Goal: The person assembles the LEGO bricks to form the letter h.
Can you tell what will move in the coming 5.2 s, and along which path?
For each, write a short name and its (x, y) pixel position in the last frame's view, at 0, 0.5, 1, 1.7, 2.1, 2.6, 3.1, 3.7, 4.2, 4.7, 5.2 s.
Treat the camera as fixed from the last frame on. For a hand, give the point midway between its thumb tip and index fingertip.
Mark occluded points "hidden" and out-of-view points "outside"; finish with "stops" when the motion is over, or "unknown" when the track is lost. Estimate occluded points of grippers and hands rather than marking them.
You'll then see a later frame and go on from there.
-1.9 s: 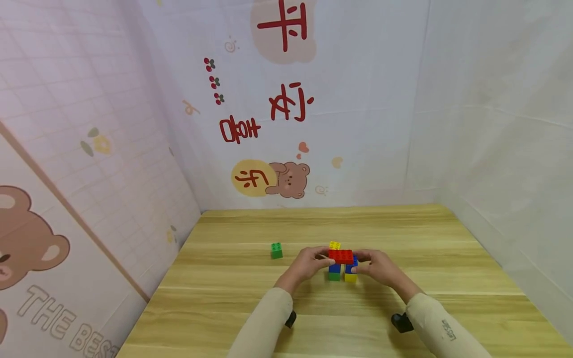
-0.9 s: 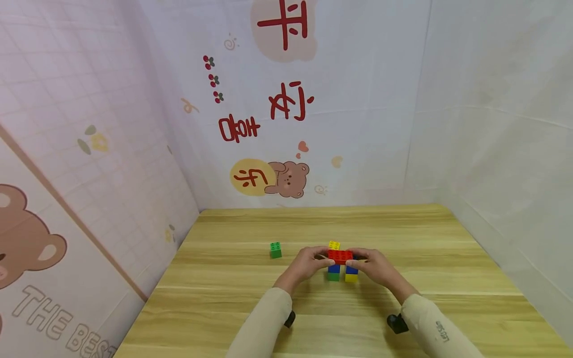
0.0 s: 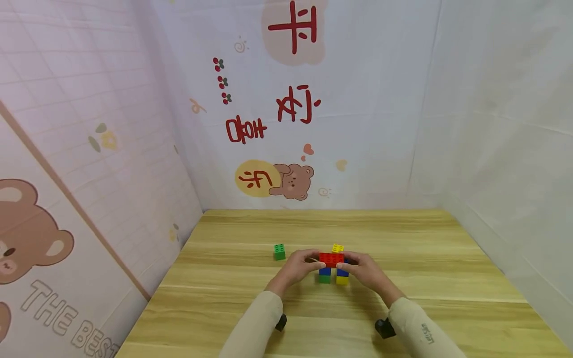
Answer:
LEGO arch of red, blue, green and yellow bricks: (333, 267) (324, 267) (318, 267) stops
left hand: (326, 261) (316, 261) (311, 261) (310, 261) (309, 261) (309, 260) (309, 260) (299, 266) (280, 251) (274, 246) (275, 248)
right hand: (338, 262) (328, 261) (324, 260) (325, 261) (326, 263) stops

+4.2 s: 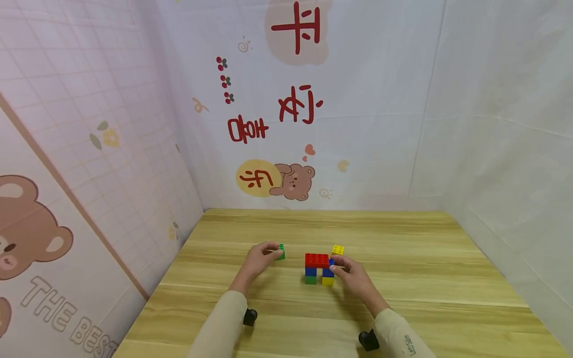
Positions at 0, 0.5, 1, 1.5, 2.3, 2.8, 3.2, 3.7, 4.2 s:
green square LEGO brick: (281, 251) (281, 251) (281, 251) (281, 252) (279, 252) (282, 247) (284, 244) (290, 241) (300, 242)
left hand: (281, 251) (274, 247) (275, 248) (279, 252) (277, 252) (280, 247) (283, 244) (288, 241) (299, 242)

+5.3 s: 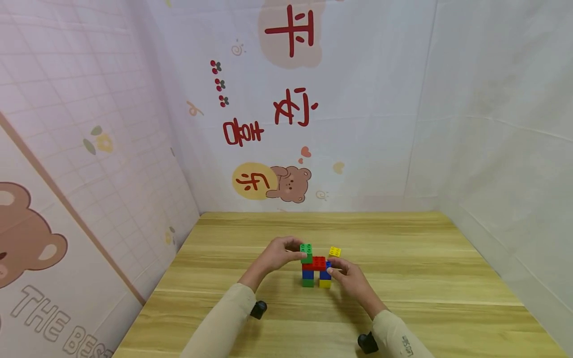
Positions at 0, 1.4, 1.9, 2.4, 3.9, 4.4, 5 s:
right hand: (328, 267) (327, 267) (327, 268) (330, 266) (339, 256) (343, 257) (344, 245)

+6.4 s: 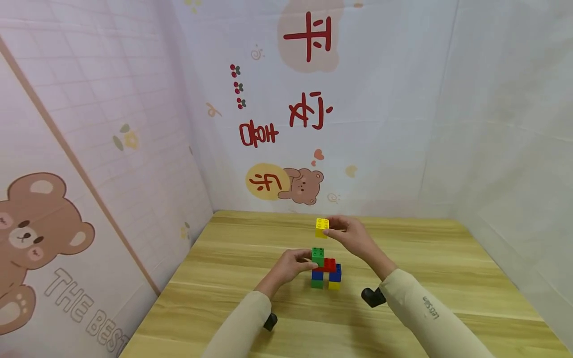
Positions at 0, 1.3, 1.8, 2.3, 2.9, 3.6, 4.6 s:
yellow square LEGO brick: (322, 228) (318, 245) stops
right hand: (324, 227) (320, 245) (319, 247) (318, 248) (321, 249) (337, 268) (340, 272)

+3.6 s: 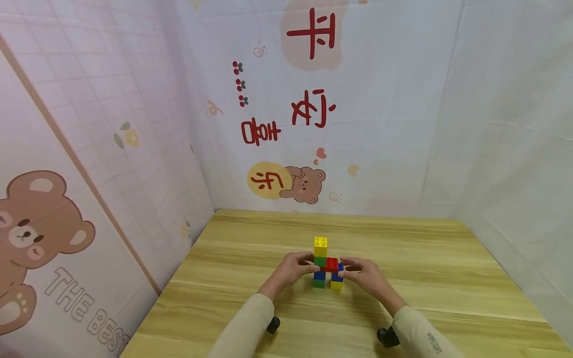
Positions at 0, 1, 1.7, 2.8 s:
right hand: (340, 268) (342, 272) (343, 269) (340, 280)

